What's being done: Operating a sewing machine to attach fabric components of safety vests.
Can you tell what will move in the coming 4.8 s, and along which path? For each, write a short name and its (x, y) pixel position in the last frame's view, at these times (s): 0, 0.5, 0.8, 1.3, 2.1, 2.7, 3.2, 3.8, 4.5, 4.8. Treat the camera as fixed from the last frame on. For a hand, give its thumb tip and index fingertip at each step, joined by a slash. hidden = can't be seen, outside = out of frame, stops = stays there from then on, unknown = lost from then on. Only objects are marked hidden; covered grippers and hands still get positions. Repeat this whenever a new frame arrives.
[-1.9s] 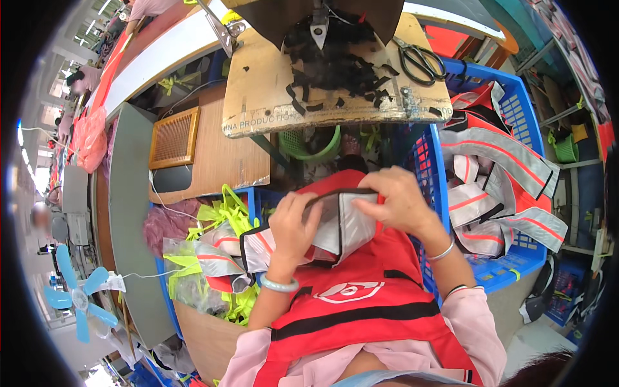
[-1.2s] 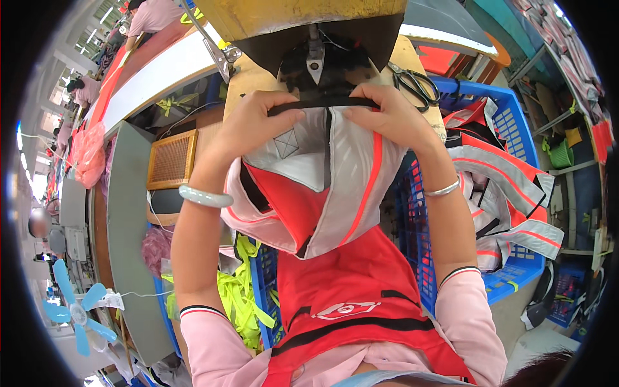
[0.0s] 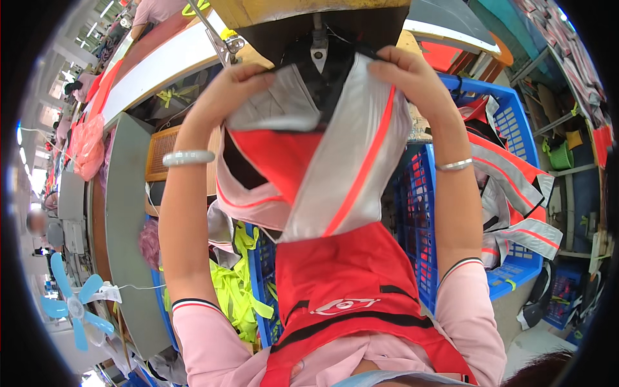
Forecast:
grey and red reflective vest piece: (319, 155) (344, 245) (344, 254) (336, 213) (328, 159) (320, 233) (336, 217) (332, 163) (327, 147) (324, 144)
grey and red reflective vest piece: (224, 237) (224, 237) (224, 237) (224, 237) (224, 237) (224, 237) (224, 237) (245, 207) (246, 202) (249, 202)
left hand: (272, 84)/(273, 81) (344, 186)/(353, 183) (340, 195)/(343, 193) (306, 165)/(298, 152) (290, 78)/(290, 81) (349, 181)/(342, 181) (312, 197)/(314, 182) (297, 110)/(291, 109) (289, 83)/(290, 83) (289, 81)/(291, 80)
right hand: (370, 75)/(366, 71) (339, 208)/(334, 187) (338, 217)/(335, 190) (369, 159)/(372, 147) (342, 74)/(350, 78) (324, 226)/(307, 203) (355, 183)/(357, 171) (349, 108)/(352, 107) (334, 80)/(334, 86) (335, 75)/(335, 81)

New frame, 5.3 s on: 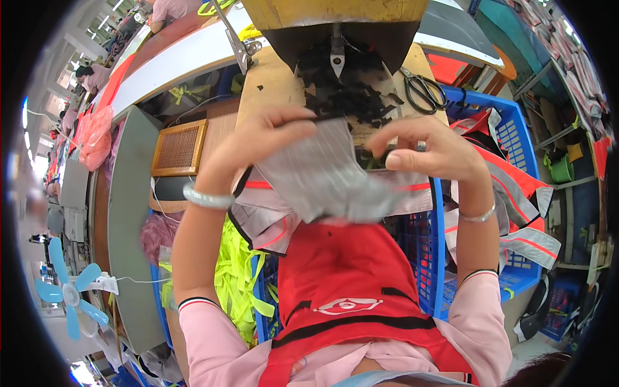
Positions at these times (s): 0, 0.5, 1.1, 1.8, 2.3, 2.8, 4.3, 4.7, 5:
grey and red reflective vest piece: (334, 179) (391, 245) (386, 245) (403, 251) (384, 201) (382, 185) (535, 212) (483, 187) (483, 187)
grey and red reflective vest piece: (261, 215) (290, 231) (301, 265) (319, 253) (297, 170) (298, 154) (335, 243) (333, 251) (333, 246)
left hand: (312, 130)/(315, 124) (323, 274)/(332, 253) (304, 302)/(308, 283) (342, 223)/(335, 209) (326, 130)/(316, 116) (326, 98)/(321, 95) (331, 256)/(333, 249) (353, 235)/(354, 225) (318, 258)/(322, 247)
right hand: (385, 152)/(376, 133) (407, 255)/(402, 242) (370, 300)/(359, 291) (365, 218)/(368, 207) (366, 118)/(366, 116) (355, 90)/(357, 93) unknown

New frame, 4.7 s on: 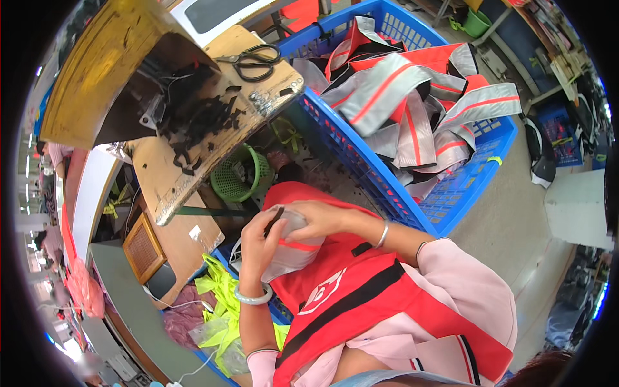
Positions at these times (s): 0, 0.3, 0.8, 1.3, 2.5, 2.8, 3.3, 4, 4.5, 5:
grey and red reflective vest piece: (285, 247) (287, 240) (287, 248) (264, 242) (210, 187) (206, 186) (257, 240) (225, 227) (213, 193) (212, 188)
left hand: (282, 225)/(279, 216) (276, 261)/(271, 251) (258, 225)/(253, 216) (227, 224)/(221, 213) (160, 142)/(167, 138) (158, 138)/(164, 134) (242, 186)/(247, 176) (191, 196)/(192, 191) (164, 150)/(171, 150) (155, 141)/(164, 142)
right hand: (293, 237)/(281, 215) (301, 230)/(293, 223) (268, 227)/(270, 213) (249, 198)/(246, 188) (177, 122)/(183, 118) (173, 114)/(180, 113) (242, 235)/(230, 228) (220, 158)/(227, 148) (187, 121)/(197, 110) (181, 113)/(195, 105)

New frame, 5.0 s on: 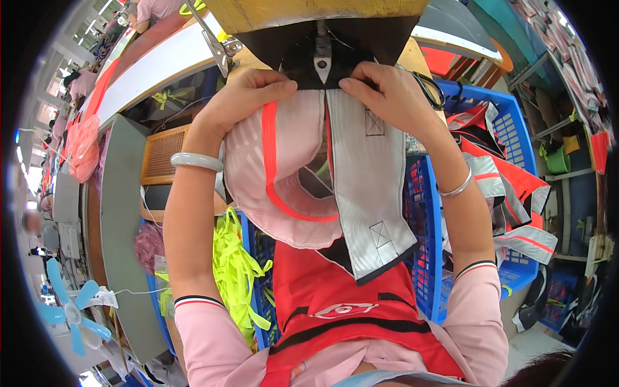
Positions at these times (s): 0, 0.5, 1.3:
grey and red reflective vest piece: (319, 179) (321, 195) (344, 237)
left hand: (292, 86)/(294, 92) (247, 71)/(253, 77) (307, 210)/(314, 186)
right hand: (347, 86)/(358, 88) (395, 62)/(398, 73) (361, 196)/(368, 182)

